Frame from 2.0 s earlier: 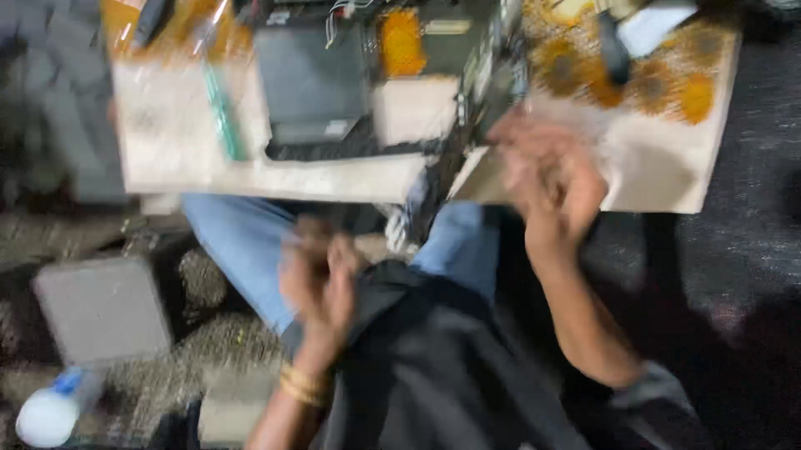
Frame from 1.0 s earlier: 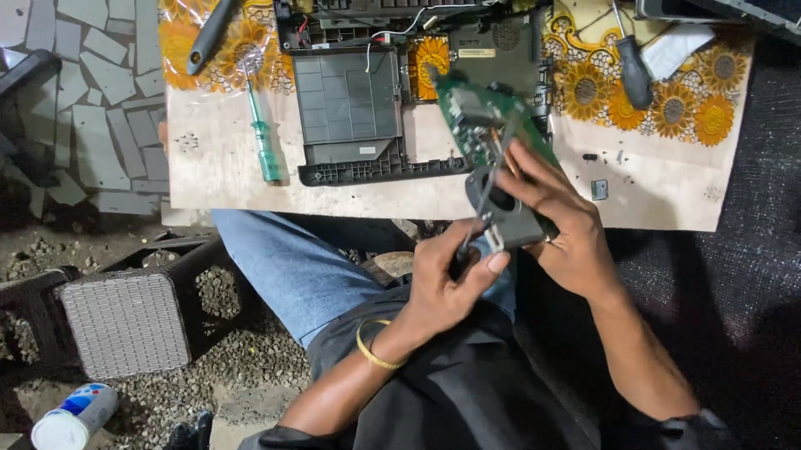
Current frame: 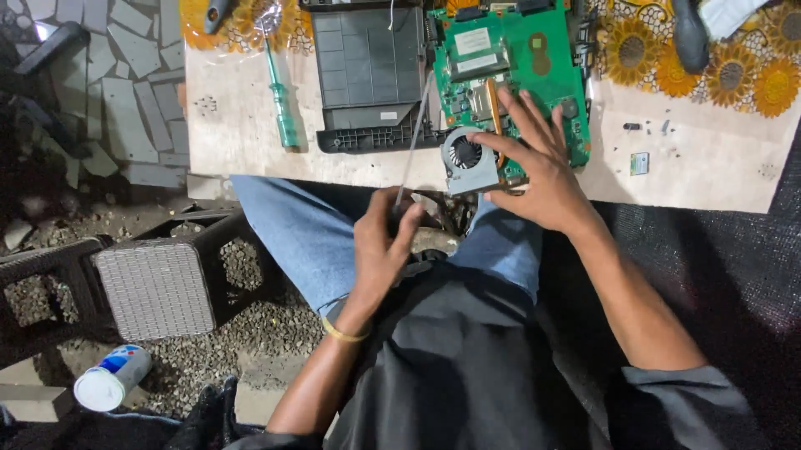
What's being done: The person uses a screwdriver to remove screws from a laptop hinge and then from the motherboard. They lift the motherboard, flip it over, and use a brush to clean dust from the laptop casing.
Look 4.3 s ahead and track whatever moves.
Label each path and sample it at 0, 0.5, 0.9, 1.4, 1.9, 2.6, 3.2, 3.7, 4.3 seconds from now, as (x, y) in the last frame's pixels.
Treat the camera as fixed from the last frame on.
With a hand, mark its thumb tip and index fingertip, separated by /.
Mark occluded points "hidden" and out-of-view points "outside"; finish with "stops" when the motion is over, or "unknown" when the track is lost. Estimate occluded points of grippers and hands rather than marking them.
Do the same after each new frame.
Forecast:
green motherboard with cooling fan: (513, 87) (510, 92) (510, 92) (507, 96) (506, 100) (508, 104) stops
long screwdriver with black handle and blue cap: (411, 160) (543, 203) (537, 188) (496, 194) (491, 197) (493, 200) (494, 200) (497, 201) (502, 200)
translucent green screwdriver: (279, 93) (279, 93) (272, 102) (404, 217) (394, 217) (396, 220) (400, 220) (409, 223) (410, 225)
left hand: (419, 208)/(409, 192) (396, 215)/(393, 217) (277, 133)/(271, 132) (389, 235)/(396, 229) (381, 234)/(388, 232) (386, 236)/(389, 231) (388, 238)/(389, 233) (401, 242)/(399, 238) (392, 250)/(398, 242)
right hand: (486, 188)/(470, 136) (540, 178)/(499, 182) (504, 186)/(502, 210) (460, 173)/(458, 201) (465, 174)/(450, 187) (464, 187)/(451, 190) (466, 182)/(452, 189) (466, 184)/(454, 195) (470, 187)/(449, 181)

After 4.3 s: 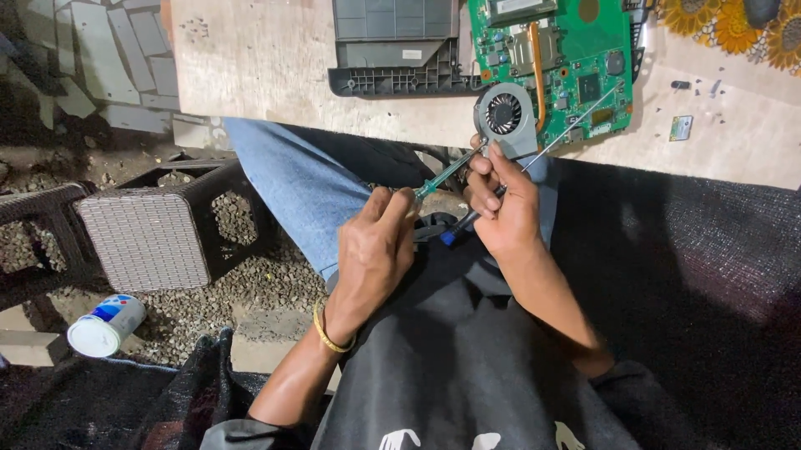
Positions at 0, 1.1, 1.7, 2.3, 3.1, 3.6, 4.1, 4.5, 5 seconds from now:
green motherboard with cooling fan: (551, 54) (535, 54) (537, 63) (538, 68) (531, 62) (529, 58) (529, 64) (521, 76) (511, 73)
long screwdriver with black handle and blue cap: (531, 162) (535, 171) (538, 177) (547, 180) (540, 176) (549, 172) (545, 180) (543, 186) (543, 187)
translucent green screwdriver: (431, 186) (420, 200) (428, 203) (428, 199) (436, 188) (432, 194) (439, 196) (439, 190) (452, 205)
left hand: (408, 213)/(417, 205) (417, 215)/(413, 217) (418, 221)/(411, 224) (418, 217)/(407, 223) (428, 198)/(417, 208) (429, 221)/(402, 223) (430, 208)/(413, 215) (427, 194)/(406, 209) (440, 200)/(411, 217)
right hand: (497, 146)/(472, 139) (493, 163)/(473, 168) (495, 173)/(468, 162) (502, 174)/(478, 170) (498, 174)/(475, 172) (507, 168)/(483, 169) (511, 174)/(483, 180) (513, 176)/(488, 190) (515, 179)/(484, 193)

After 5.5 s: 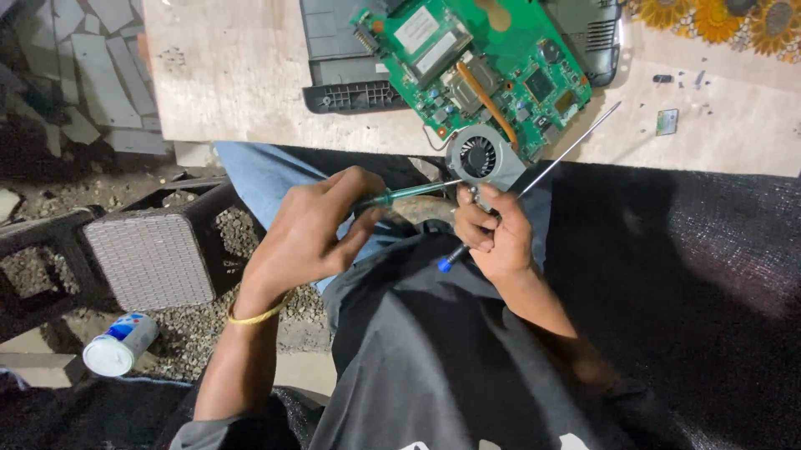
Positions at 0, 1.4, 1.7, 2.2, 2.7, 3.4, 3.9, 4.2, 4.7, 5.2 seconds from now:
green motherboard with cooling fan: (476, 72) (492, 78) (495, 78) (494, 76) (500, 68) (524, 57) stops
long screwdriver with black handle and blue cap: (531, 185) (519, 189) (532, 186) (540, 184) (527, 178) (546, 196) (547, 188) (549, 181) (556, 176) (567, 175)
translucent green screwdriver: (390, 196) (410, 186) (416, 186) (413, 190) (409, 181) (440, 176) (459, 174) (456, 168) stops
left hand: (380, 211)/(389, 194) (406, 193)/(369, 193) (404, 193)/(350, 204) (405, 194)/(378, 199) (400, 187)/(390, 185) (439, 186)/(435, 179) (454, 182)/(450, 177) (463, 177)/(443, 178) (456, 177)/(433, 182) (457, 177)/(437, 174)
right hand: (486, 185)/(467, 197) (480, 195)/(461, 201) (487, 193)/(475, 205) (494, 192)/(484, 206) (485, 180)/(490, 198) (538, 157)/(521, 182) (539, 153)/(517, 177) (532, 157)/(527, 187) (531, 156)/(536, 192) (534, 158)/(513, 176)

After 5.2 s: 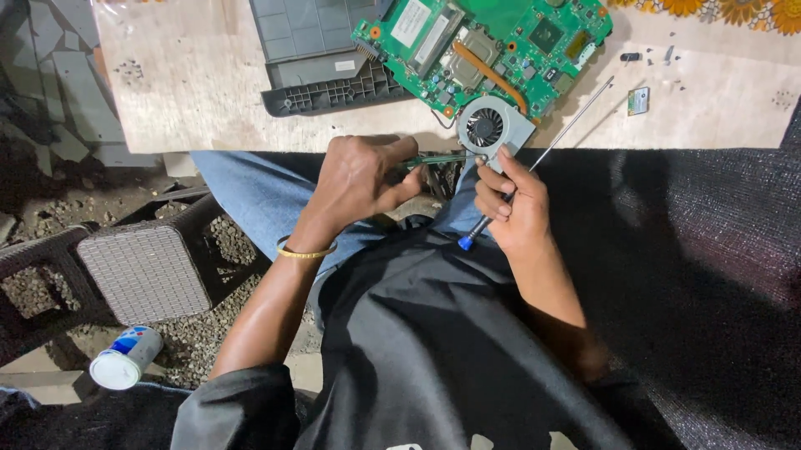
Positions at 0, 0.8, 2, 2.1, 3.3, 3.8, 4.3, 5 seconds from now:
long screwdriver with black handle and blue cap: (537, 162) (549, 158) (559, 152) (558, 151) (560, 151) (565, 150) (565, 151) (544, 150)
translucent green screwdriver: (422, 159) (423, 165) (429, 168) (429, 168) (451, 182) (453, 181) (449, 181) (446, 189)
left hand: (423, 172)/(405, 171) (429, 180)/(409, 181) (432, 179)/(412, 184) (431, 180)/(410, 184) (450, 185)/(433, 204) (453, 190)/(438, 195) (458, 176)/(451, 196) (448, 198)/(449, 186)
right hand: (504, 147)/(484, 167) (507, 148)/(482, 164) (510, 147)/(485, 161) (509, 150)/(486, 165) (519, 145)/(490, 167) (522, 147)/(495, 170) (530, 146)/(495, 169) (508, 141)/(476, 164)

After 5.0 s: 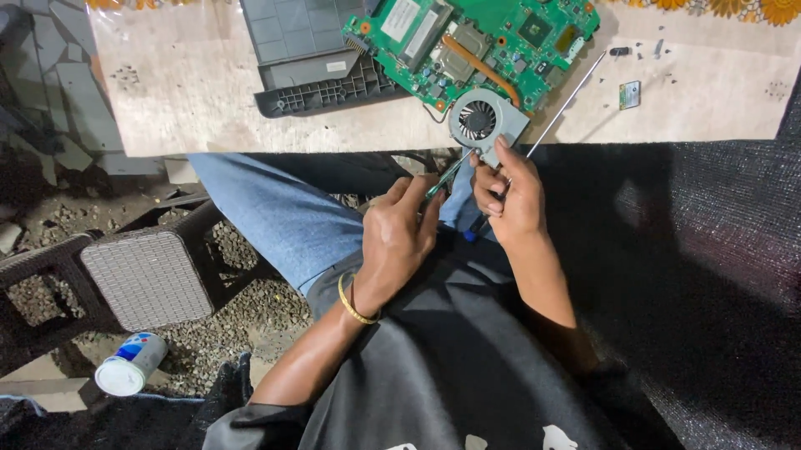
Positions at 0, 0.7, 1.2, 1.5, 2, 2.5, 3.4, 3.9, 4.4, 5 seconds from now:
long screwdriver with black handle and blue cap: (536, 145) (539, 146) (523, 167) (522, 164) (524, 165) (525, 162) (529, 157) (539, 153) (538, 149) (548, 144)
translucent green screwdriver: (438, 185) (438, 176) (438, 174) (439, 173) (437, 172) (442, 179) (449, 166) (456, 171) (462, 171) (455, 161)
left hand: (440, 194)/(441, 182) (434, 189)/(437, 183) (442, 178)/(444, 170) (440, 180)/(441, 172) (438, 179)/(443, 173) (445, 181)/(446, 181) (442, 170)/(446, 164) (455, 179)/(455, 167) (462, 175)/(466, 179) (453, 170)/(452, 157)
right hand: (500, 137)/(469, 161) (488, 129)/(495, 170) (498, 136)/(483, 153) (492, 138)/(481, 153) (490, 140)/(494, 165) (490, 138)/(481, 155) (489, 136)/(506, 175) (489, 136)/(472, 157) (497, 130)/(482, 173) (502, 131)/(478, 158)

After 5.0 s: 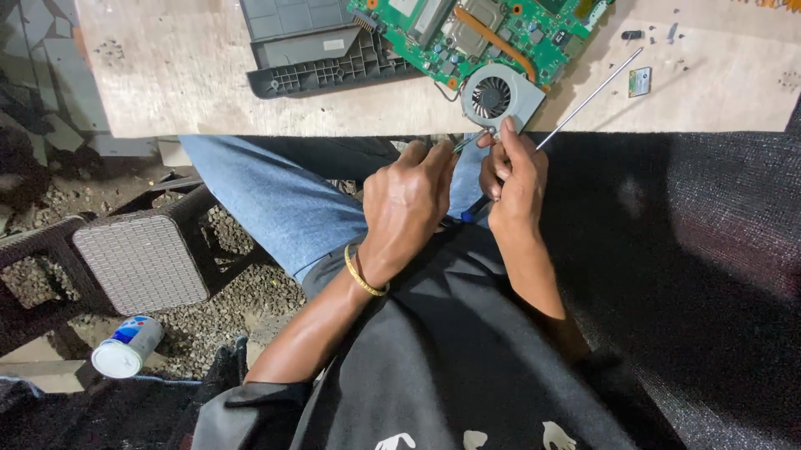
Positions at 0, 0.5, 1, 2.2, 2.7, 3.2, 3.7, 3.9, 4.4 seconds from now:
green motherboard with cooling fan: (487, 18) (484, 18) (485, 18) (510, 22) (509, 24) (504, 26) (507, 28) (505, 24) (511, 23)
long screwdriver with black handle and blue cap: (553, 132) (550, 129) (549, 140) (536, 150) (534, 152) (541, 148) (548, 143) (547, 144) (544, 154)
translucent green screwdriver: (456, 149) (470, 139) (453, 138) (460, 144) (459, 141) (460, 140) (461, 150) (462, 148) (471, 153)
left hand: (454, 158)/(453, 145) (443, 162)/(448, 156) (442, 147)/(452, 134) (440, 153)/(449, 149) (439, 152)/(449, 150) (437, 156)/(448, 148) (460, 154)/(466, 151) (465, 149)/(465, 145) (469, 158)/(474, 146)
right hand: (505, 118)/(479, 146) (500, 119)/(478, 146) (506, 130)/(495, 148) (509, 134)/(507, 171) (507, 133)/(500, 157) (501, 133)/(500, 167) (504, 126)/(511, 172) (505, 131)/(512, 171) (508, 135)/(507, 178)

